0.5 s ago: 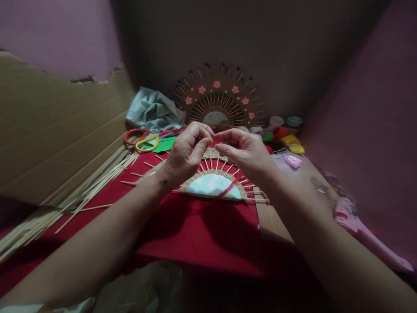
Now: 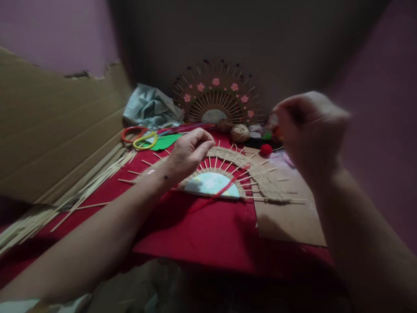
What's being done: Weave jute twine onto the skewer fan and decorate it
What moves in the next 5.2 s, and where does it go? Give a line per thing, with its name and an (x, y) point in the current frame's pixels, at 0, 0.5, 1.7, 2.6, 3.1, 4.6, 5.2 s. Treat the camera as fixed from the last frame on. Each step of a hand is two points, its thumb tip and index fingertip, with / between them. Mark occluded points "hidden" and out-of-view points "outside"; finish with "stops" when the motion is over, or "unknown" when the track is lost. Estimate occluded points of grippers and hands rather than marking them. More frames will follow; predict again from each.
red yarn strand: (229, 184) (233, 181) (233, 180) (244, 172) (241, 173) (235, 178) (234, 178)
left hand: (214, 144)/(214, 147) (215, 150)/(214, 154) (218, 156)/(217, 160) (244, 157)/(247, 156) (243, 158)/(240, 160) (243, 158)/(242, 159) (243, 166)/(240, 167)
right hand: (283, 108)/(275, 113) (254, 155)/(254, 161) (256, 151)/(257, 158) (251, 158)/(248, 160) (260, 155)/(254, 153) (245, 162)/(239, 164) (251, 167)/(245, 167)

